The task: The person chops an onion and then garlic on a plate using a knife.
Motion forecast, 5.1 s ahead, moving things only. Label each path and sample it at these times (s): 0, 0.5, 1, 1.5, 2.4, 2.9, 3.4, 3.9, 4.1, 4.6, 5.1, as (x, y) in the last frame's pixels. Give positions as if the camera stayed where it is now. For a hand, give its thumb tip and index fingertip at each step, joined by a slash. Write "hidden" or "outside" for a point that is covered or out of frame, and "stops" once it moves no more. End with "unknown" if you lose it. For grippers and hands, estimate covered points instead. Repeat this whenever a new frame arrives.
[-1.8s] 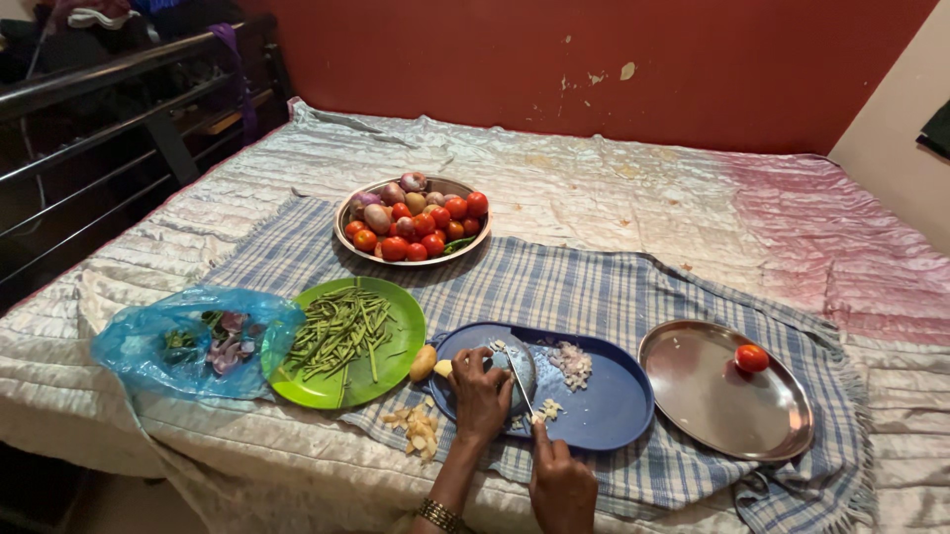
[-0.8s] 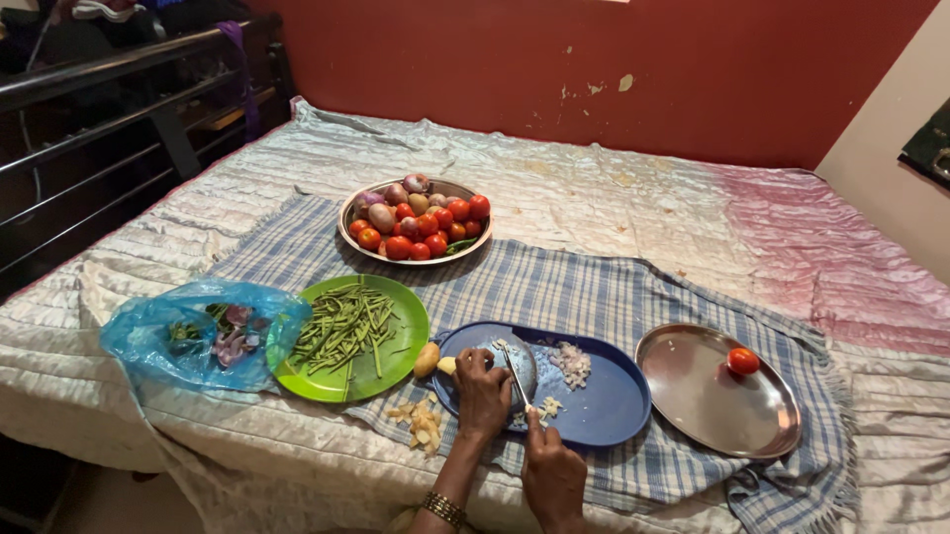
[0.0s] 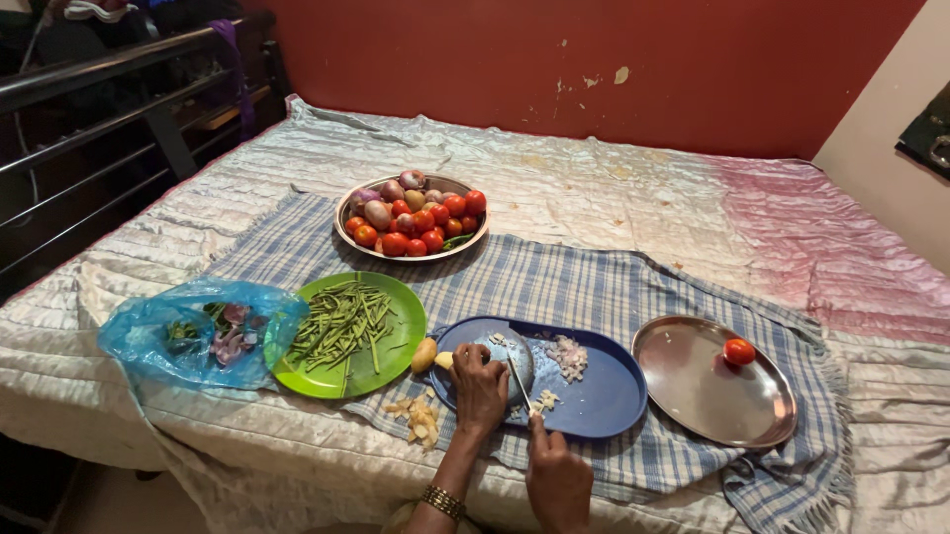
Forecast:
kitchen knife: (527, 402) (523, 396) (516, 399) (519, 411) (523, 392) (512, 390) (507, 387) (510, 391) (510, 396) (511, 394) (513, 406)
right hand: (538, 444)/(538, 415) (528, 437)/(533, 405) (526, 454)/(525, 408) (530, 476)/(527, 425) (528, 435)/(533, 404) (520, 431)/(522, 402) (524, 432)/(518, 396) (522, 434)/(520, 400) (521, 438)/(520, 404) (520, 437)/(522, 399) (521, 451)/(524, 418)

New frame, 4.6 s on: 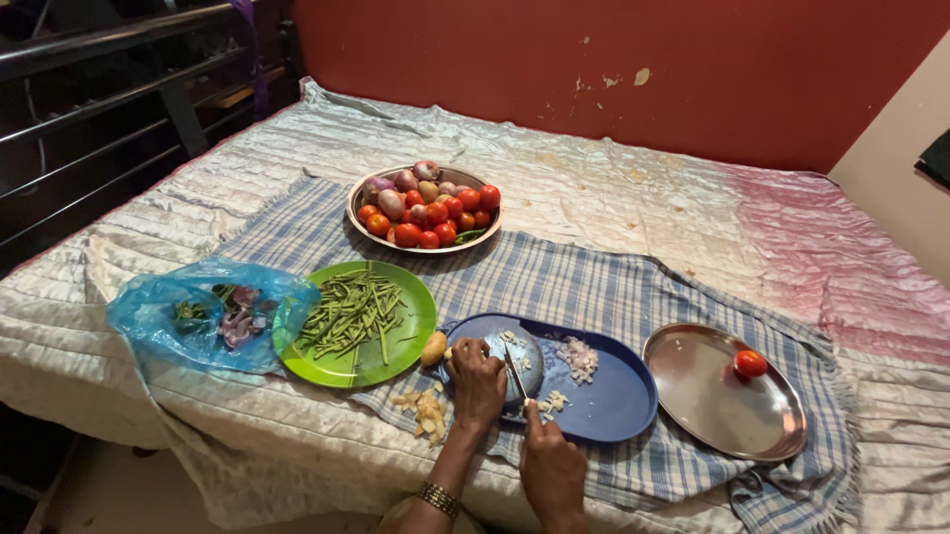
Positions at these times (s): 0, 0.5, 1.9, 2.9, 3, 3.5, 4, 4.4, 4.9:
kitchen knife: (522, 392) (523, 404) (525, 393) (543, 399) (550, 402) (544, 398) (524, 397) (560, 401) (567, 399)
left hand: (506, 370)/(500, 367) (507, 371)/(501, 366) (486, 368)/(491, 355) (502, 368)/(507, 355) (516, 373)/(521, 364) (503, 362)/(507, 355) (491, 361)/(502, 342) (515, 349)/(521, 338) (528, 335)/(526, 338)
right hand: (529, 435)/(533, 397) (529, 449)/(534, 416) (531, 437)/(538, 401) (546, 444)/(557, 411) (553, 445)/(563, 412) (546, 442)/(556, 410) (529, 449)/(537, 410) (559, 444)/(573, 413) (569, 443)/(580, 411)

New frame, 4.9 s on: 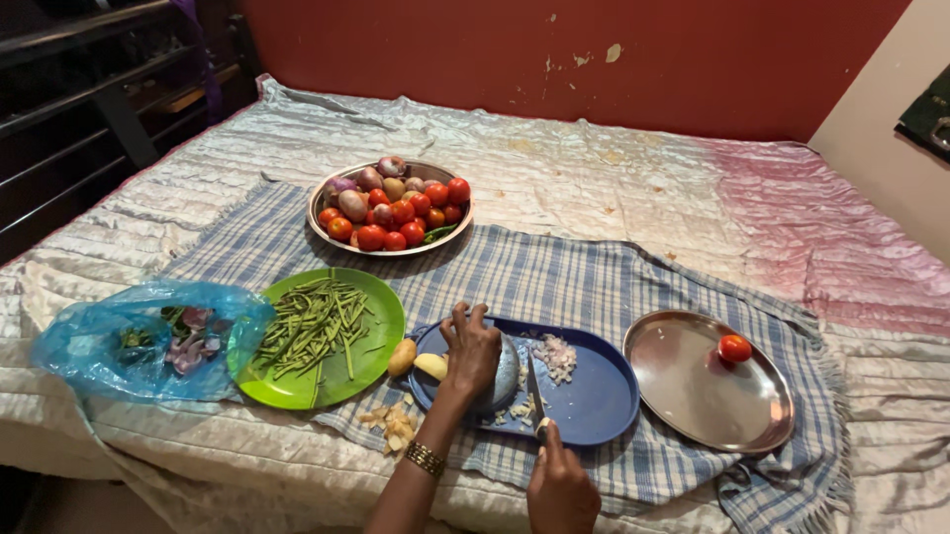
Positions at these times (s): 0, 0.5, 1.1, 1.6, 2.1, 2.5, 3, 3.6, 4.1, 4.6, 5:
kitchen knife: (539, 408) (505, 401) (492, 395) (503, 420) (518, 407) (522, 406) (511, 407) (499, 395) (494, 387) (498, 402) (488, 396)
garlic pieces: (481, 341) (482, 341) (474, 344) (478, 345) (473, 344) (477, 350) (481, 358) stops
left hand: (495, 342)/(494, 345) (473, 370)/(479, 360) (471, 376)/(480, 362) (464, 387)/(467, 376) (457, 374)/(475, 354) (477, 348)/(484, 347) (464, 366)/(469, 366) (477, 366)/(481, 360) (473, 367)/(475, 371) stops
right hand: (542, 455)/(552, 420) (508, 449)/(517, 413) (502, 446)/(504, 403) (513, 474)/(513, 432) (521, 455)/(531, 419) (528, 449)/(538, 415) (518, 452)/(525, 417) (504, 433)/(511, 403) (498, 432)/(504, 396) (503, 448)/(509, 408) (493, 440)/(499, 403)

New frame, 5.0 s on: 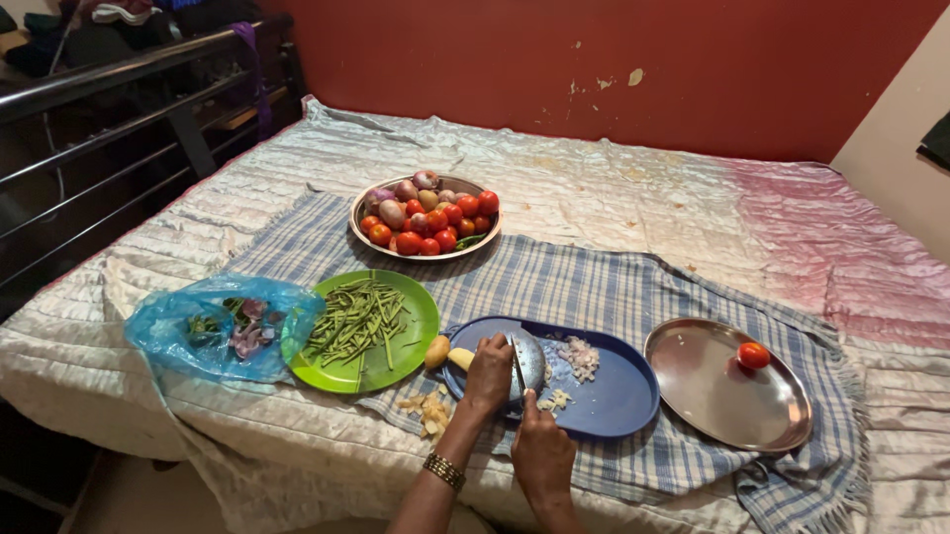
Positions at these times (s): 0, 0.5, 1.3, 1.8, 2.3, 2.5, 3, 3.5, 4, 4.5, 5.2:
kitchen knife: (522, 383) (524, 391) (522, 381) (524, 381) (517, 376) (516, 378) (523, 387) (526, 382) (516, 378) (564, 401) (587, 403)
garlic pieces: (515, 353) (517, 353) (516, 355) (514, 356) (514, 353) (515, 353) (512, 354) (514, 354) (514, 355) (520, 355) (555, 396)
left hand: (502, 360)/(507, 360) (504, 357)/(508, 358) (501, 363)/(507, 361) (501, 356)/(507, 360) (502, 356)/(509, 357) (503, 356)/(510, 357) (498, 358)/(502, 359) (498, 352)/(502, 352) (500, 353)/(501, 350) (502, 346)/(511, 335) (507, 363)/(515, 364)
right hand: (527, 422)/(533, 389) (534, 438)/(534, 399) (531, 426)/(531, 388) (530, 421)/(535, 389) (523, 417)/(527, 382) (521, 424)/(527, 385) (533, 436)/(534, 398) (532, 420)/(538, 391) (525, 420)/(525, 384) (571, 447)/(578, 416) (589, 452)/(601, 423)

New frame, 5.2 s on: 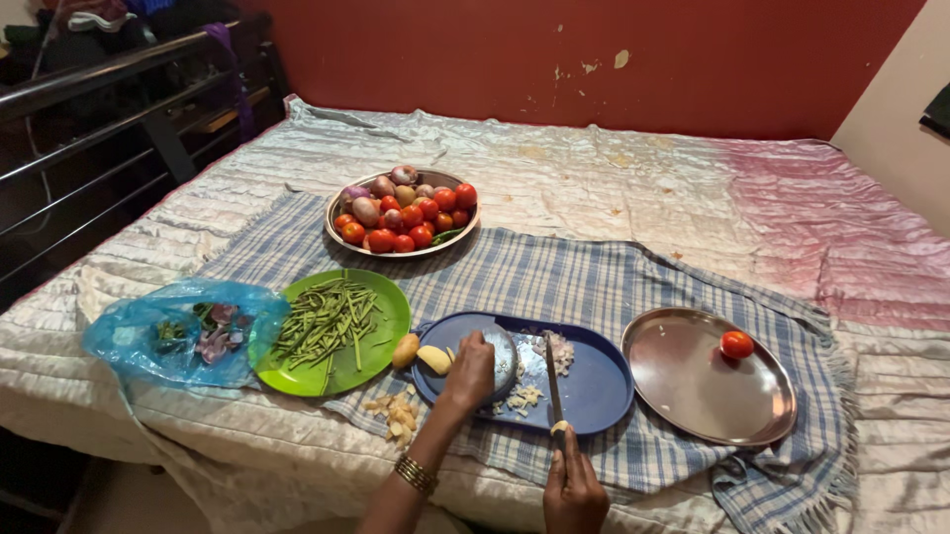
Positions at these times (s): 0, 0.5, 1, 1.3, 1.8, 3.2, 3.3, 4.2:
kitchen knife: (557, 403) (561, 407) (560, 406) (558, 406) (557, 407) (510, 399) (504, 397) (506, 408)
left hand: (476, 364)/(485, 365) (482, 377)/(491, 368) (486, 351)/(494, 343) (449, 364)/(460, 359) (470, 368)/(472, 361) (492, 376)/(489, 370) stops
right hand: (559, 454)/(570, 424) (564, 458)/(576, 429) (563, 458)/(575, 431) (562, 457)/(574, 431) (561, 457)/(573, 430) (515, 449)/(525, 416) (511, 446)/(518, 412) (511, 461)/(518, 423)

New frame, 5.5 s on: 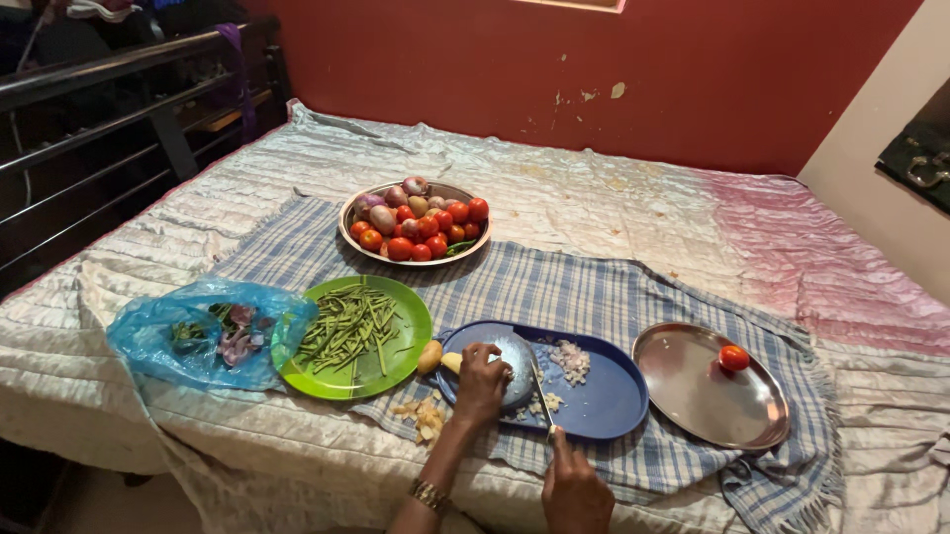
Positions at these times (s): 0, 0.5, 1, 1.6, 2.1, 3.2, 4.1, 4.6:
kitchen knife: (545, 409) (532, 409) (535, 406) (532, 404) (528, 401) (571, 412) stops
left hand: (506, 377)/(509, 371) (495, 378)/(498, 366) (518, 381)/(518, 373) (519, 378)/(516, 372) (519, 379)/(515, 370) (532, 408)/(511, 371) (554, 405)/(546, 373) (554, 401)/(542, 366)
right hand: (553, 462)/(559, 427) (540, 460)/(546, 422) (540, 452)/(547, 421) (536, 452)/(545, 419) (530, 448)/(538, 416) (579, 458)/(586, 429) stops

